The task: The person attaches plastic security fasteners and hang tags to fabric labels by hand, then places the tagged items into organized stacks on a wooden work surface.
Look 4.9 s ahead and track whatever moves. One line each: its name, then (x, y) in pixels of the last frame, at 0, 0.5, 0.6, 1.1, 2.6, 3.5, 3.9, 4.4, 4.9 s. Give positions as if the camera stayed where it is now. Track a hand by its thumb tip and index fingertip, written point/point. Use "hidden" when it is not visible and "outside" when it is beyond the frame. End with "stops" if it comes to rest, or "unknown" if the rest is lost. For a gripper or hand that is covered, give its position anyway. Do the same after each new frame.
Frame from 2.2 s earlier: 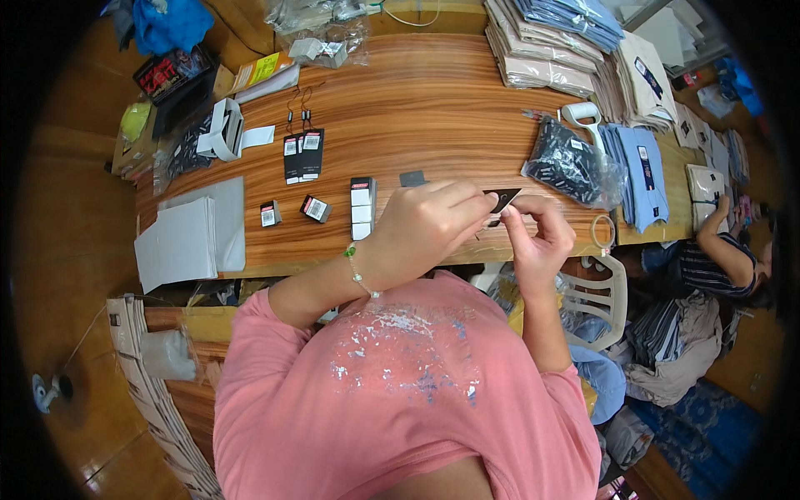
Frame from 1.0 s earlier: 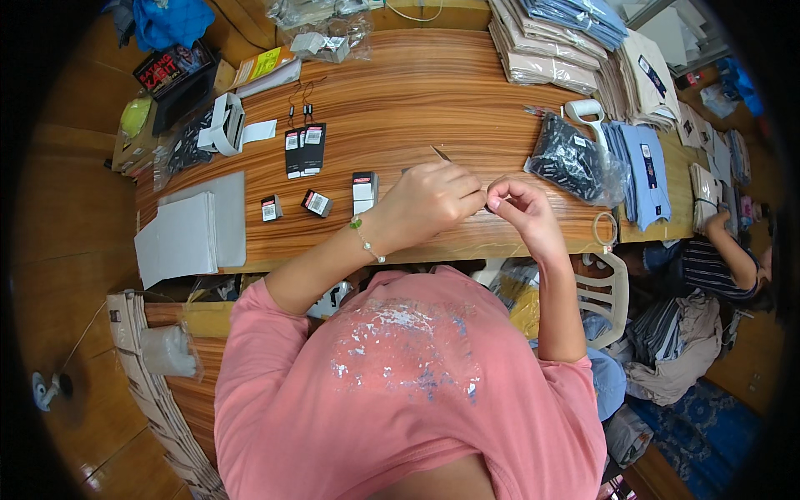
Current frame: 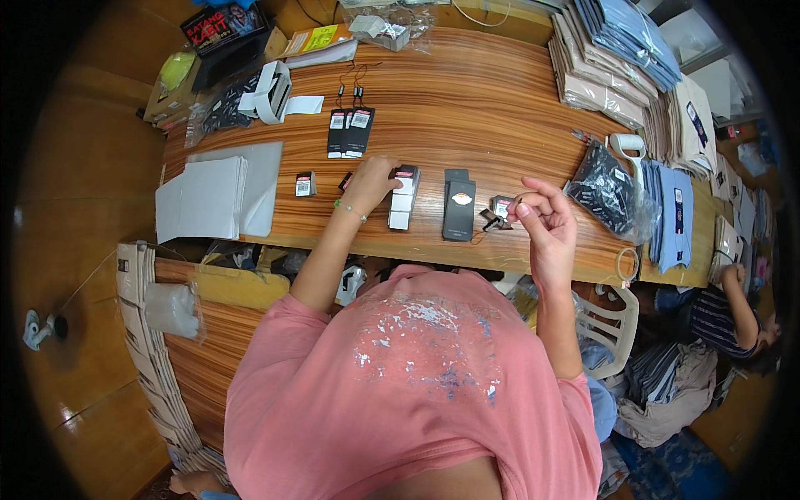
white-paneled label tag with red stripe: (402, 197) (402, 193) (401, 192) (414, 179) (484, 206) (490, 194) (495, 188) (501, 195) (510, 204)
black string security fastener: (512, 210) (505, 222) (500, 226) (491, 222) hidden hidden (495, 218) (512, 226) (523, 205)
left hand: (402, 184)/(397, 165) (399, 175)/(393, 160) (398, 171)/(391, 155) (411, 159)/(404, 152) (489, 203)/(492, 187) (491, 183)/(495, 176) (497, 184)/(499, 173) (506, 192)/(507, 181) (505, 195)/(507, 182)
right hand: (521, 206)/(524, 186) (512, 208)/(515, 198) (512, 208)/(515, 197) (484, 196)/(481, 190) (509, 190)/(520, 179) (508, 186)/(515, 169) (512, 192)/(517, 176) (520, 199)/(528, 179) (535, 202)/(541, 187)

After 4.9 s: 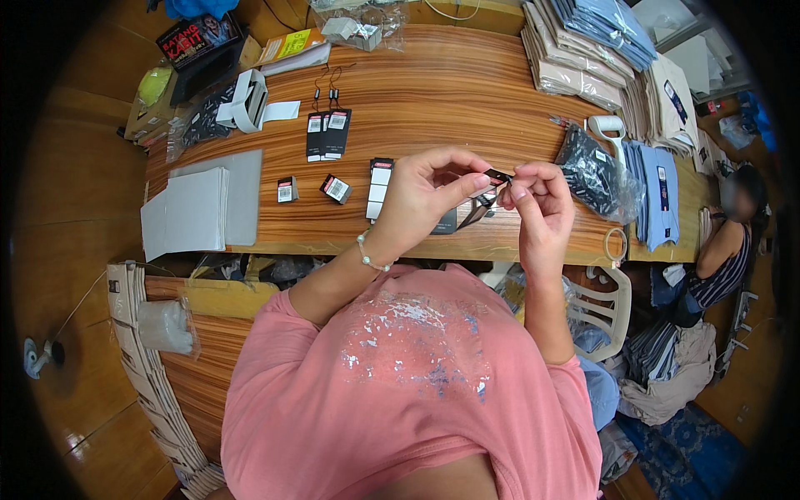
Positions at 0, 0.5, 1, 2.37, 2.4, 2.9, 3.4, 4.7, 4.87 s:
black hang tag with barcode: (475, 214) (475, 222) (500, 243) (488, 229) (488, 230) (511, 238) (509, 230) (540, 228) (541, 232)
white-paneled label tag with red stripe: (484, 184) (485, 185) (476, 195) (482, 195) (482, 195) (484, 216) (489, 208) (515, 233) (515, 234)
black string security fastener: (502, 190) (517, 194) (519, 202) (510, 240) (513, 237) (516, 241) (520, 246) (561, 218) (559, 217)
left hand: (483, 182)/(484, 169) (484, 180)/(495, 168) (505, 198)/(509, 189) (505, 192)/(507, 184) (505, 192)/(507, 185) (506, 203)/(510, 195) (508, 208)/(510, 200) (505, 254)/(516, 244) (504, 255)/(516, 248)
right hand: (514, 186)/(519, 171) (523, 199)/(535, 182) (528, 207)/(540, 192) (518, 208)/(519, 194) (519, 209)/(519, 195) (519, 211)/(527, 208) (518, 218)/(528, 213) (513, 259)/(529, 255) (515, 259)/(529, 256)

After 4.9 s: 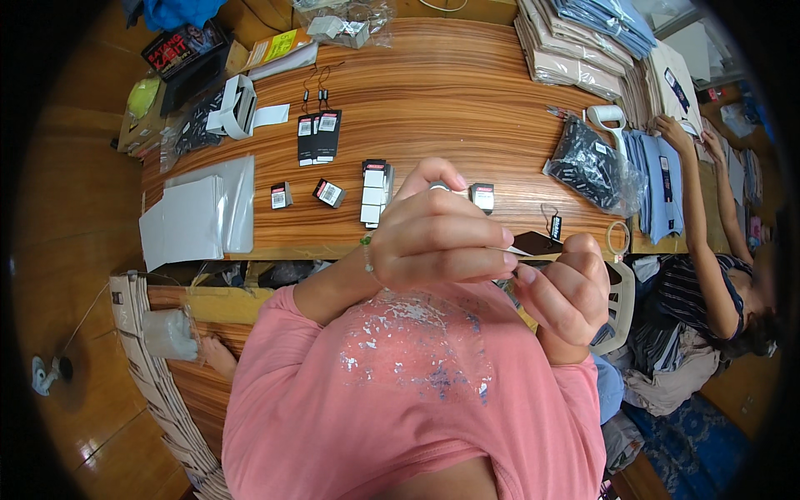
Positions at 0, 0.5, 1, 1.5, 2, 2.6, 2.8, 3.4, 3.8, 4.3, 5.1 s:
black hang tag with barcode: (535, 244) (528, 250) (531, 260) (546, 210) (522, 226) (517, 213) (518, 209) (526, 216) (507, 235) (501, 226) (490, 194)
white-paneled label tag with red stripe: (506, 249) (469, 233) (476, 246) (491, 225) (479, 197) (496, 179) (506, 174) (505, 196) (492, 213) (494, 207) (484, 189)
black string security fastener: (555, 227) (553, 236) (554, 242) (538, 224) (534, 208) (536, 197) (548, 188) (549, 195) (520, 200) (527, 196) (488, 205)
left hand: (495, 270)/(506, 266) (492, 272)/(497, 294) (495, 282)/(492, 306) (526, 235)/(516, 218) (518, 206)/(516, 199) (503, 174)/(514, 154) (513, 179)/(517, 154) (522, 205)/(532, 192) (508, 206)/(515, 187) (507, 194)/(510, 191) (493, 140)/(497, 143)
right hand: (508, 272)/(522, 272) (509, 286)/(528, 284) (507, 296)/(526, 299) (529, 234)/(547, 226) (528, 212)/(538, 202) (546, 199)/(556, 190) (542, 194)/(552, 189) (537, 194)/(549, 193) (517, 207)/(530, 199) (508, 205)/(526, 191) (518, 183)/(518, 174)

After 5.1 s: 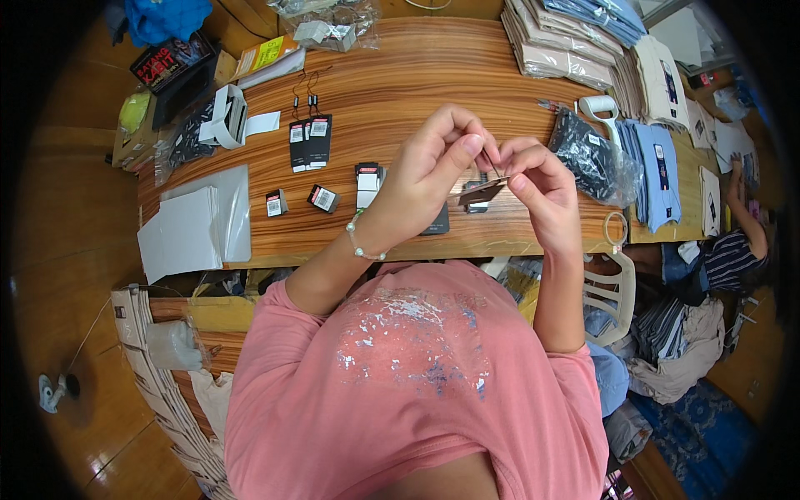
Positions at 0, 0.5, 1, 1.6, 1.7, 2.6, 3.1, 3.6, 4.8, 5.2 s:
black hang tag with barcode: (481, 194) (477, 193) (472, 193) (477, 193) (470, 182) (500, 166) (487, 179) (494, 159) (526, 176) (512, 181)
white-paneled label tag with red stripe: (475, 189) (451, 169) (449, 187) (447, 174) (445, 166) (467, 168) (443, 184) (481, 184) (503, 176) (484, 177)
black string security fastener: (479, 205) (466, 191) (477, 184) (483, 186) (483, 177) (520, 161) (531, 156) (547, 150) (563, 124) (554, 130)
left hand: (480, 140)/(485, 143) (462, 107)/(466, 109) (421, 89)/(430, 91) (410, 79)/(423, 88) (399, 80)/(413, 86) (393, 83)/(407, 86) (417, 100)/(425, 101) (460, 105)/(464, 101) (521, 135)/(520, 120) (525, 141)/(526, 130)
right hand: (508, 181)/(508, 172) (481, 175)/(468, 149) (477, 175)/(475, 147) (547, 192)/(468, 150) (548, 168)/(475, 141) (516, 164)/(526, 153) (537, 141)/(550, 143) (555, 128)/(560, 135) (576, 124)/(587, 123) (573, 125)/(583, 127)

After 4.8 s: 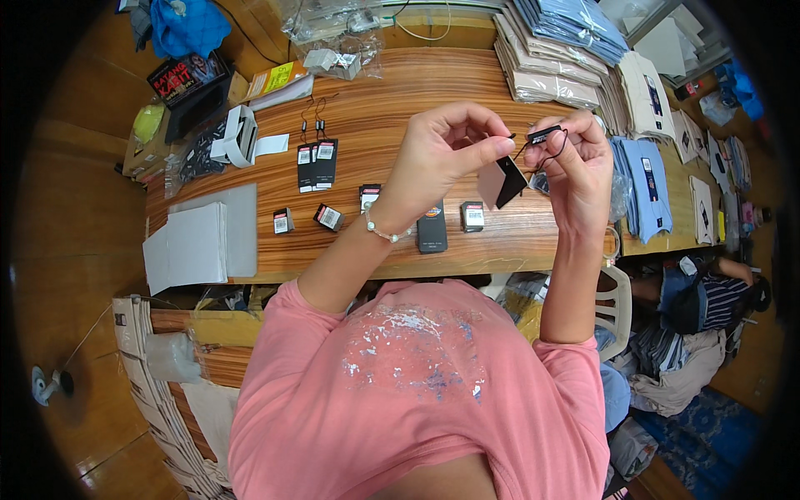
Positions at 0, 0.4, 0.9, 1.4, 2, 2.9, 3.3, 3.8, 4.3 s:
black hang tag with barcode: (511, 182) (500, 188) (489, 194) (485, 196) (492, 204) (492, 193) (487, 208) (490, 213) (490, 215)
white-paneled label tag with red stripe: (491, 184) (475, 186) (475, 187) (480, 200) (486, 203) (486, 204) (482, 211) stops
black string security fastener: (541, 135) (534, 141) (524, 148) (525, 155) (537, 163) (527, 162) (533, 171) (531, 175) (529, 177)
left hand: (506, 147)/(504, 134) (510, 153)/(510, 143) (514, 159)/(511, 144) (517, 168)/(514, 140) (524, 167)/(527, 149) (506, 161)/(518, 147) (512, 177)/(525, 160) stops
right hand: (552, 134)/(562, 133) (550, 135)/(559, 136) (536, 140)/(549, 144) (542, 147)/(553, 151) (557, 149)/(562, 156) (544, 151)/(552, 158) (552, 158)/(553, 171) stops

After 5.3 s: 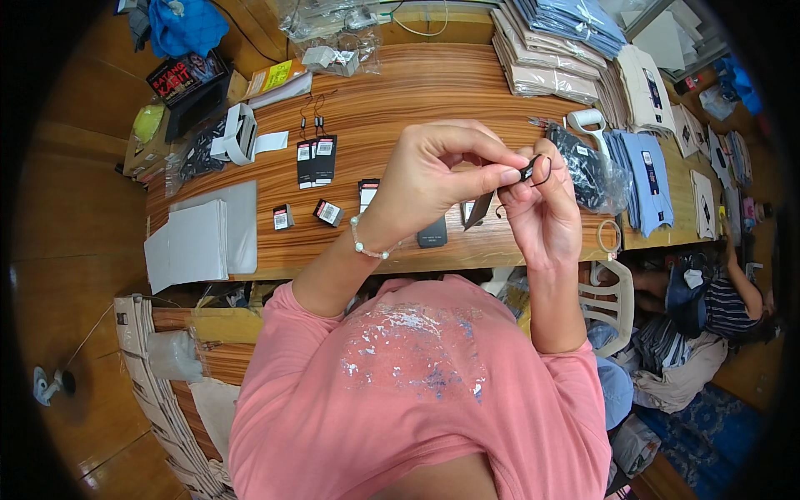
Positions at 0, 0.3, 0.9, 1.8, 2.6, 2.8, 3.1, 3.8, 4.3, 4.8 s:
black hang tag with barcode: (481, 209) (487, 208) (482, 203) (498, 188) (476, 174) (481, 185) (454, 177) (440, 191) (404, 187) (401, 191)
white-paneled label tag with red stripe: (475, 210) (482, 208) (476, 209) (485, 189) (474, 191) (472, 191) (457, 186) (426, 207) (387, 208) (369, 210)
black string security fastener: (526, 172) (526, 176) (526, 165) (532, 154) (517, 148) (511, 145) (499, 144) (476, 133) (441, 138) (417, 127)
left hand: (506, 178)/(518, 160) (508, 181)/(521, 162) (499, 164)/(506, 148) (503, 167)/(504, 160) (513, 156)/(508, 155) (508, 157)/(505, 155) (489, 140)/(502, 159) (457, 183)/(477, 178) (425, 201)/(435, 155) (401, 172)/(398, 156)

